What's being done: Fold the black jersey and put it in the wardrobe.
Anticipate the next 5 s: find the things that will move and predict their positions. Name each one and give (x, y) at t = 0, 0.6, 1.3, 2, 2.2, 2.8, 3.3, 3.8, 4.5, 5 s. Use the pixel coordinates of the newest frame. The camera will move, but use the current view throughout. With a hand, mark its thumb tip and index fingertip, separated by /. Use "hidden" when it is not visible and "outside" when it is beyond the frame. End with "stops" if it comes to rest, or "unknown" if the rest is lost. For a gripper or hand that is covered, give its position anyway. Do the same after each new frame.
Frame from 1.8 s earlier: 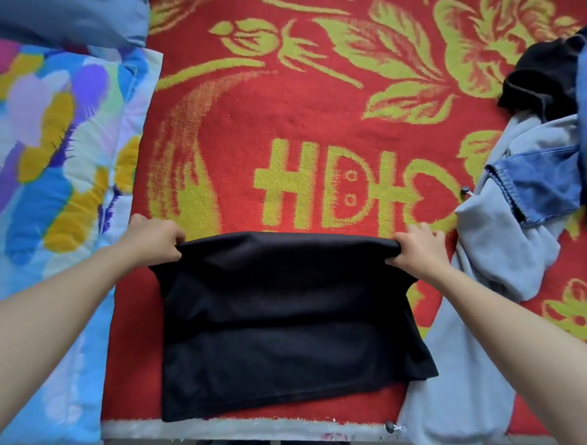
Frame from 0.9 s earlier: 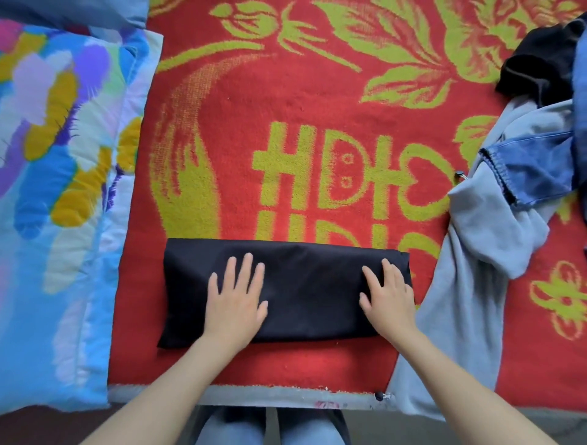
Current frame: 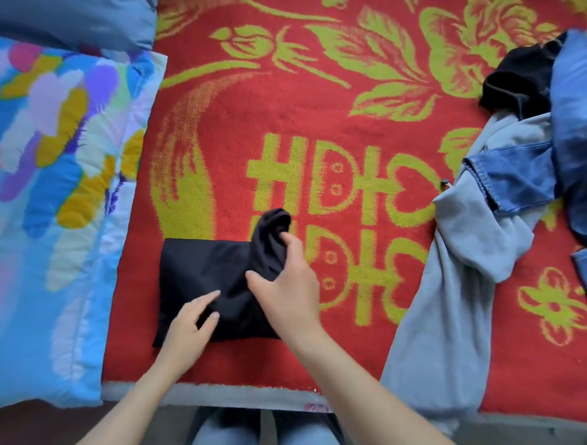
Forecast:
black jersey: (234, 280) (203, 282) (202, 278) (63, 319) hidden hidden hidden hidden hidden hidden
left hand: (213, 309)/(217, 289) (225, 353)/(217, 298) (199, 326)/(200, 283) (153, 277)/(144, 249) (22, 338)/outside unknown
right hand: (250, 268)/(275, 226) (275, 379)/(269, 324) (255, 314)/(240, 310) (262, 249)/(204, 226) (255, 306)/(123, 309) unknown

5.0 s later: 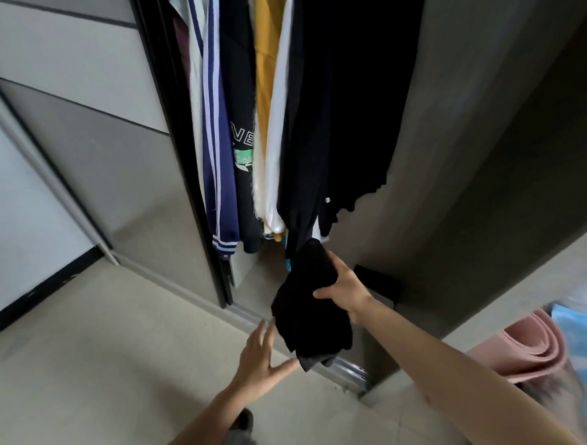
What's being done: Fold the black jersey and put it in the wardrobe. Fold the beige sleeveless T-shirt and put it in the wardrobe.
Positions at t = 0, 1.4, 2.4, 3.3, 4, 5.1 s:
black jersey: (309, 310) (354, 298) (365, 278) hidden hidden hidden
left hand: (298, 356)/(271, 313) (351, 281)/(351, 268) (358, 319)/(371, 303) outside unknown
right hand: (313, 295)/(324, 250) (370, 297)/(382, 289) (387, 326)/(401, 313) unknown

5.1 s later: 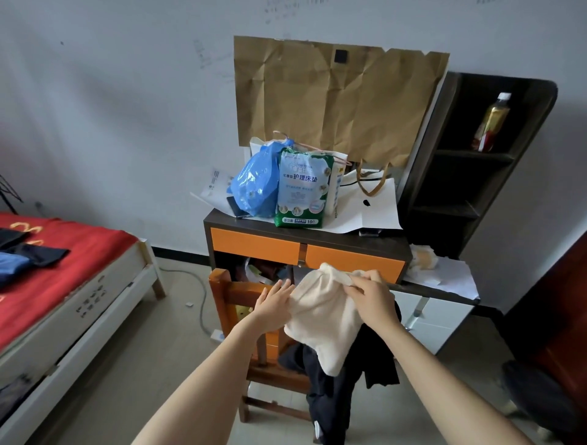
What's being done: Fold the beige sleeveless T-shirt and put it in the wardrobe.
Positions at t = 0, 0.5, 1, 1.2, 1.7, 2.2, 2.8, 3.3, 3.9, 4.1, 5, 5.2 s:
beige sleeveless T-shirt: (325, 314) (310, 291) (177, 332) (150, 366) outside outside outside outside outside outside outside outside
left hand: (282, 306)/(291, 277) (283, 322)/(245, 273) (138, 341)/(55, 310) (101, 419)/outside outside outside outside outside outside outside outside unknown
right hand: (345, 282)/(342, 276) (333, 241)/(327, 233) (169, 247)/(155, 243) (131, 263)/(107, 259) (72, 337)/(57, 347) outside outside outside outside outside outside outside

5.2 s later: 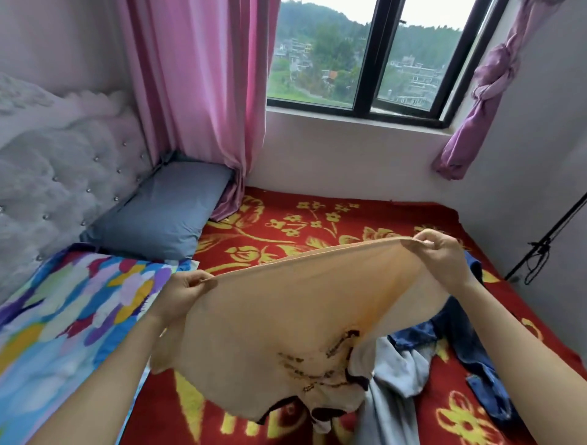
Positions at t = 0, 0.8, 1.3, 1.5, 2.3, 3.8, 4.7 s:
beige sleeveless T-shirt: (289, 326) (310, 351) (291, 193) (294, 215) (272, 373) (273, 432) (273, 432)
left hand: (218, 280)/(221, 286) (204, 318)/(213, 317) (196, 122)/(198, 118) (201, 171)/(202, 168) outside (213, 319)/(213, 316) (227, 329)/(232, 309)
right hand: (400, 240)/(411, 252) (398, 308)/(397, 310) (430, 168)/(427, 160) (417, 211)/(415, 209) (388, 429)/(387, 434) (315, 335)/(313, 336) (306, 315)/(299, 299)

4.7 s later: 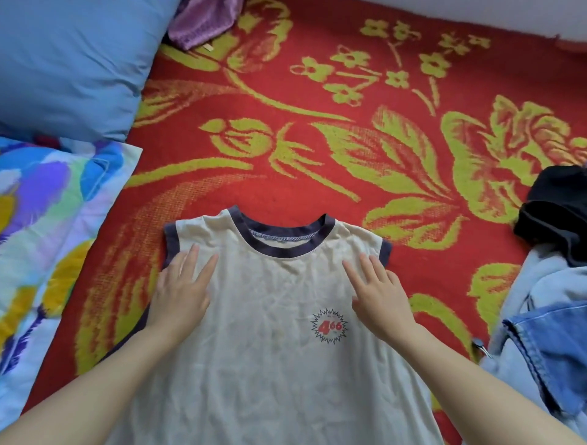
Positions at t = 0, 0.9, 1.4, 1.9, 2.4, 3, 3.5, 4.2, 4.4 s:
beige sleeveless T-shirt: (280, 358) (270, 370) (262, 426) (266, 418) (269, 406) (264, 429) (263, 437) (274, 424) (273, 379)
left hand: (195, 311)/(205, 268) (179, 266)/(192, 242) outside (165, 388)/(165, 373) (155, 323)/(152, 329) (103, 385)/(93, 382) outside (123, 382)/(114, 394) (101, 367)/(97, 367)
right hand: (359, 301)/(347, 260) (376, 276)/(366, 268) outside (385, 409)/(379, 369) (396, 328)/(400, 340) (421, 392)/(432, 399) outside (410, 394)/(432, 407) (421, 376)/(461, 397)

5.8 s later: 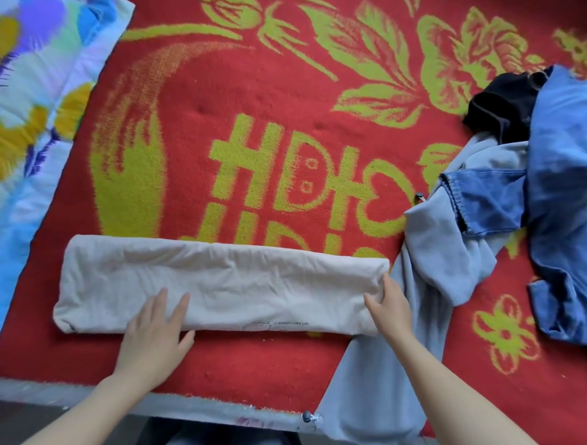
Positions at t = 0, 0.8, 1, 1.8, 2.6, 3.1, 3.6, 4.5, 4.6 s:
beige sleeveless T-shirt: (223, 286) (226, 289) (213, 289) (157, 284) (168, 279) (152, 296) (154, 330) hidden hidden
left hand: (194, 331)/(185, 291) (216, 337)/(206, 302) (215, 320)/(206, 301) (85, 330)/(65, 295) (119, 393)/(142, 333) (125, 333)/(125, 293) (91, 363)/(112, 358) outside unknown
right hand: (366, 294)/(373, 277) (366, 285)/(372, 275) (328, 273)/(337, 259) (195, 329)/(202, 294) (230, 314)/(212, 301) (198, 327)/(178, 324) (251, 387)/(211, 358) unknown

